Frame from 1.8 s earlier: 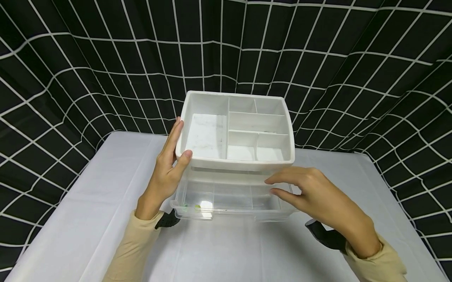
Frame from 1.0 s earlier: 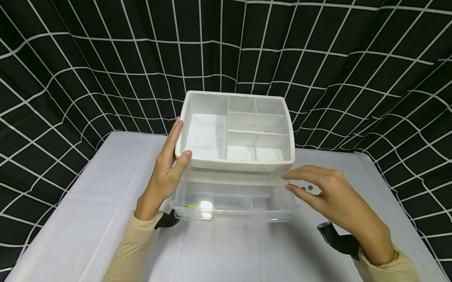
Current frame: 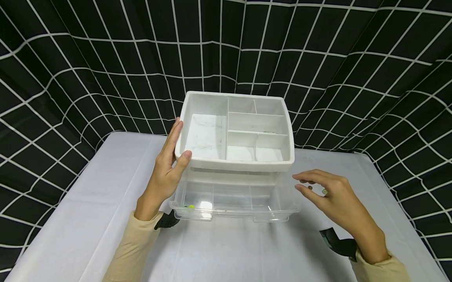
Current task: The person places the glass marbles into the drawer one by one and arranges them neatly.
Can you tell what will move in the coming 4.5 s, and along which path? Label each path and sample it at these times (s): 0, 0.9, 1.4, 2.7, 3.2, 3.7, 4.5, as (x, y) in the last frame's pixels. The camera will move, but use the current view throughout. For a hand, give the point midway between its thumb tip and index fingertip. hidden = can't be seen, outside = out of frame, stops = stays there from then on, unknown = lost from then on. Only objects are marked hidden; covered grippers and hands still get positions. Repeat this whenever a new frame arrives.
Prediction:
right hand: (300, 184) (305, 187) (308, 187) (306, 191) (305, 194) (304, 193) (304, 184)

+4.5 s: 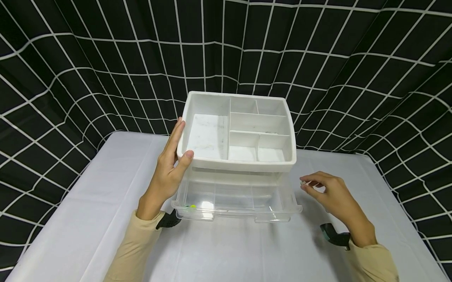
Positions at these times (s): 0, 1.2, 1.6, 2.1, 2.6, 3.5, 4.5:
clear amber glass marble: (304, 183) (300, 181) (296, 182) (291, 182) (274, 186) (261, 191) (253, 198)
right hand: (305, 185) (303, 183) (300, 185) (295, 187) (279, 189) (265, 193) (261, 197)

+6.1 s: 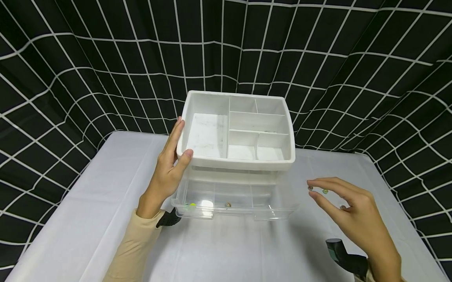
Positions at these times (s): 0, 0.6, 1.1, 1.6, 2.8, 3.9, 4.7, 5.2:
blue glass marble: hidden (327, 208) (327, 208) (327, 208) (328, 208) (324, 202) (321, 197) (320, 196)
right hand: (315, 191) (327, 196) (332, 199) (335, 201) (331, 209) (326, 203) (322, 197) (321, 197)

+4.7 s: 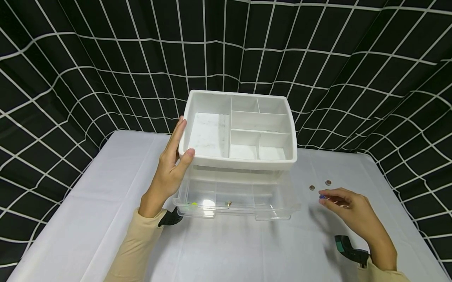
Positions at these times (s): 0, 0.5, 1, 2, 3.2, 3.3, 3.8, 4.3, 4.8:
blue glass marble: (323, 197) (322, 196) (315, 194) (298, 183) (269, 184) (266, 183) (260, 185) (255, 188) (253, 191)
right hand: (324, 197) (323, 197) (316, 195) (301, 186) (274, 187) (272, 187) (265, 186) (261, 190) (260, 192)

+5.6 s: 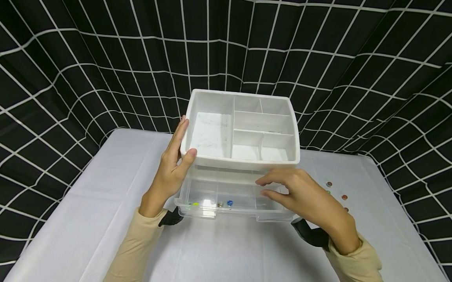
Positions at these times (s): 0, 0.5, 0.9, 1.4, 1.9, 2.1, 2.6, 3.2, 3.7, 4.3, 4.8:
right hand: (265, 189) (278, 185) (289, 182) (302, 181) (304, 182) (306, 182) (309, 182) (313, 184) (314, 185) (315, 186) (315, 190)

